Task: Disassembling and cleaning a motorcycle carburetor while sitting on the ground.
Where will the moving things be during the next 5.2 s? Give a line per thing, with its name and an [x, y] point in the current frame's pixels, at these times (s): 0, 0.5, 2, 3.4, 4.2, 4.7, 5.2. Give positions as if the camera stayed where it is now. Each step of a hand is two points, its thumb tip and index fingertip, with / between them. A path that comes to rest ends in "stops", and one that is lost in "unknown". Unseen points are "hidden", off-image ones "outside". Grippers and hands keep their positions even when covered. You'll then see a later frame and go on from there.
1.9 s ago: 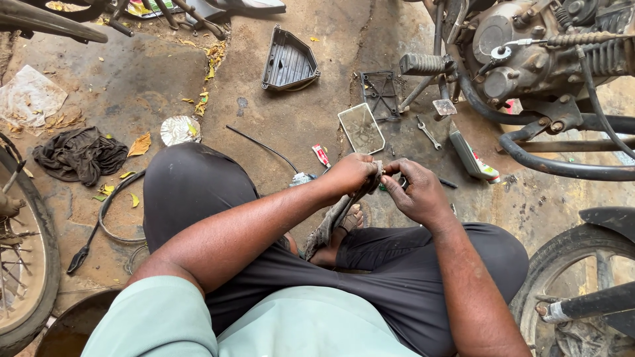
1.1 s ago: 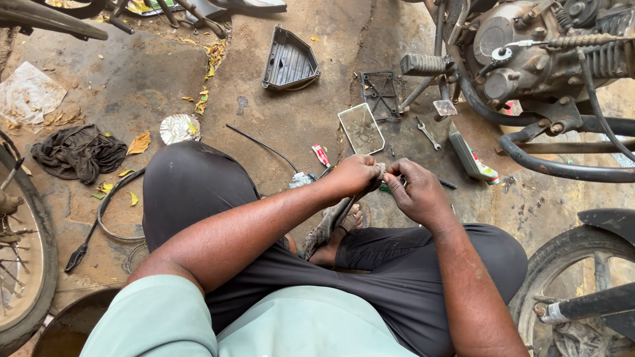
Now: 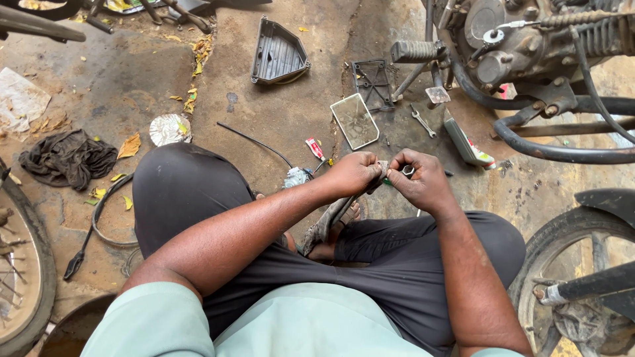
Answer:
grey cleaning rag: [331, 213] [333, 194] [340, 183] stops
small brass screw with spring: [386, 171] [396, 152] [386, 164] [393, 156] [389, 160] [391, 159] [389, 152]
screwdriver with metal hex-socket handle: [408, 171] [428, 161] [417, 172] [424, 172] [419, 174] [422, 174] [424, 167]
left hand: [380, 169]/[377, 179] [366, 153]/[366, 159] [375, 168]/[386, 133] [387, 155]/[388, 135] [385, 160]/[385, 146] [386, 158]/[381, 159] [309, 153]/[306, 150]
right hand: [389, 173]/[394, 171] [403, 156]/[407, 154] [390, 167]/[398, 162] [392, 161]/[402, 158] [387, 165]/[396, 160] [393, 163]/[396, 161] [397, 158]/[400, 158]

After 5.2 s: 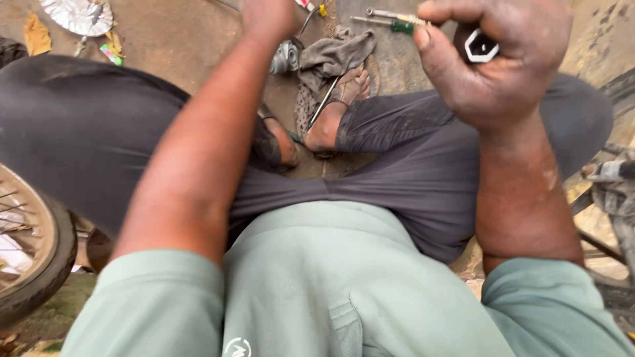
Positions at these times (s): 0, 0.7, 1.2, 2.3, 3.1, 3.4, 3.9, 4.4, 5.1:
small brass screw with spring: [413, 20] outside [430, 8] [349, 89] [379, 25] [412, 10] [400, 9] hidden hidden
silver carburetor with black hoses: [285, 56] outside hidden hidden hidden hidden [73, 156] hidden hidden
screwdriver with metal hex-socket handle: [481, 46] [541, 34] [502, 53] [414, 122] [435, 49] [436, 60] [424, 62] outside outside
left hand: [291, 12]/[286, 7] [311, 29]/outside outside outside [372, 59]/outside [379, 67]/outside [375, 60]/outside [328, 49]/outside [340, 47]/outside
right hand: [428, 31]/[433, 31] [473, 12]/outside [434, 21]/[449, 10] [350, 99]/[359, 84] [370, 42]/[379, 31] [408, 26]/[417, 13] [398, 32]/[405, 16] outside outside

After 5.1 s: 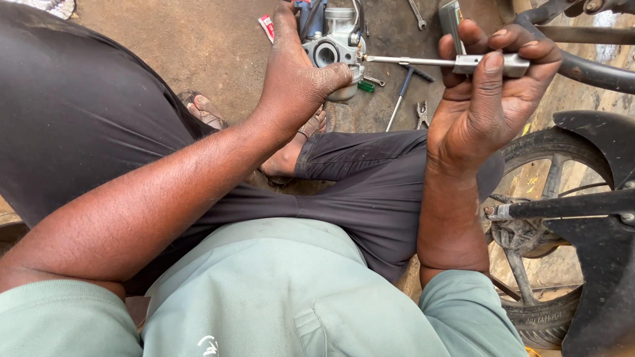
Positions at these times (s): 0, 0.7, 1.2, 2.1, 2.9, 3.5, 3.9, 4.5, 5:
silver carburetor with black hoses: [335, 52] [336, 50] [343, 39] [352, 42] [346, 38] [339, 22] [341, 21] [338, 11] [323, 2]
screwdriver with metal hex-socket handle: [459, 63] [457, 64] [444, 47] [434, 46] [443, 44] [443, 45] [441, 51] [430, 61] [423, 59]
left hand: [343, 72]/[310, 5] [349, 72]/[306, 2] [365, 70]/outside [374, 73]/outside [365, 64]/outside [353, 54]/outside [355, 50]/outside [350, 41]/outside [336, 21]/[323, 10]
right hand: [493, 60]/[526, 51] [487, 61]/[519, 56] [471, 41]/[491, 9] [462, 32]/[456, 20] [472, 39]/[469, 31] [480, 38]/[459, 42] [466, 56]/[456, 57] [432, 74]/[446, 60] [412, 78]/[441, 67]

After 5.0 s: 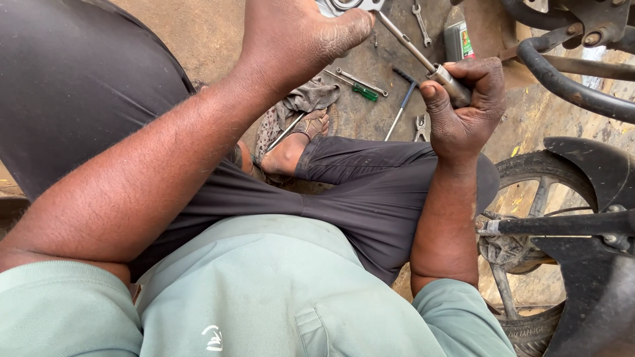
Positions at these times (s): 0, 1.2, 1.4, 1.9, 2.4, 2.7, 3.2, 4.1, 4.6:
silver carburetor with black hoses: [348, 5] [353, 11] [356, 13] [361, 15] [363, 19] [368, 3] [372, 7] [375, 8] outside
screwdriver with metal hex-socket handle: [435, 70] [444, 69] [445, 65] [449, 66] [448, 67] [447, 69] [430, 74] [442, 69] [452, 80]
left hand: [359, 24]/[347, 13] [361, 34]/[343, 17] [360, 36]/[344, 9] [377, 47]/[351, 0] [371, 52]/outside [368, 42]/outside [373, 46]/outside [370, 45]/outside [354, 41]/outside
right hand: [423, 87]/[450, 80] [442, 81]/[456, 73] [475, 78]/[462, 77] [484, 77]/[468, 76] [477, 75]/[462, 67] [472, 78]/[457, 74] [459, 74]/[438, 80] [465, 76]/[453, 73] [480, 103]/[484, 88]

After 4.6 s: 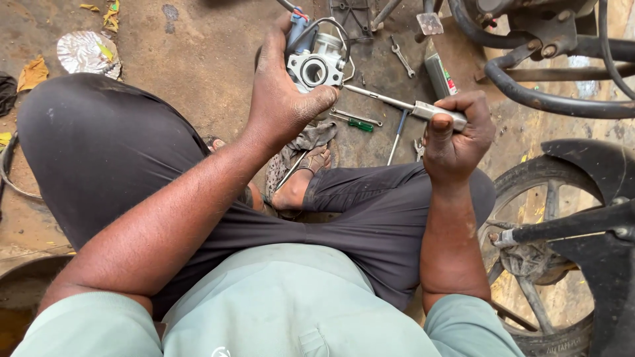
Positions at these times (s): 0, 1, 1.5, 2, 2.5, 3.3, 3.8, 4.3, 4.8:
silver carburetor with black hoses: [319, 61] [311, 65] [320, 82] [317, 76] [320, 76] [312, 69] [310, 65] [337, 65] [334, 65]
screwdriver with metal hex-socket handle: [415, 108] [408, 101] [408, 99] [403, 104] [403, 99] [404, 102] [405, 100] [394, 112] [404, 107]
left hand: [326, 94]/[292, 20] [324, 78]/[305, 44] [325, 77]/[318, 64] [323, 74]/[313, 57] [322, 68]/[320, 57] [323, 79]/[311, 63] [321, 72]/[305, 70] [340, 84]/[321, 34] [327, 95]/[311, 30]
right hand: [440, 123]/[446, 109] [420, 121]/[431, 107] [424, 121]/[432, 97] [410, 123]/[420, 110] [412, 119]/[419, 110] [425, 118]/[425, 106] [410, 118]/[418, 112] [411, 109]/[394, 120] [413, 110]/[413, 106]

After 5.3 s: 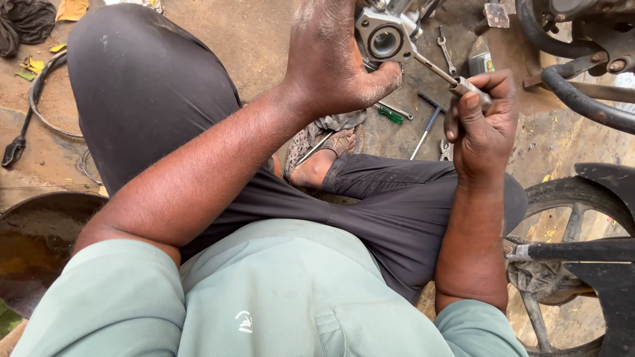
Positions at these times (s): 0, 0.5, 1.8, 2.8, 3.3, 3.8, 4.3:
silver carburetor with black hoses: [389, 30] [382, 33] [388, 73] [388, 82] [372, 36] [398, 30] [403, 57]
screwdriver with metal hex-socket handle: [457, 85] [453, 93] [501, 135] [494, 114] [469, 100] [414, 103] [404, 112]
left hand: [385, 60]/outside [377, 63]/outside [386, 81]/[396, 36] [387, 80]/[402, 53] [373, 57]/[367, 43] [376, 60]/outside [378, 91]/outside
right hand: [477, 93]/[469, 94] [488, 91]/[463, 103] [472, 139]/[534, 113] [494, 126]/[547, 91] [464, 118]/[492, 92] [412, 121]/[411, 95] [401, 127]/[395, 103]

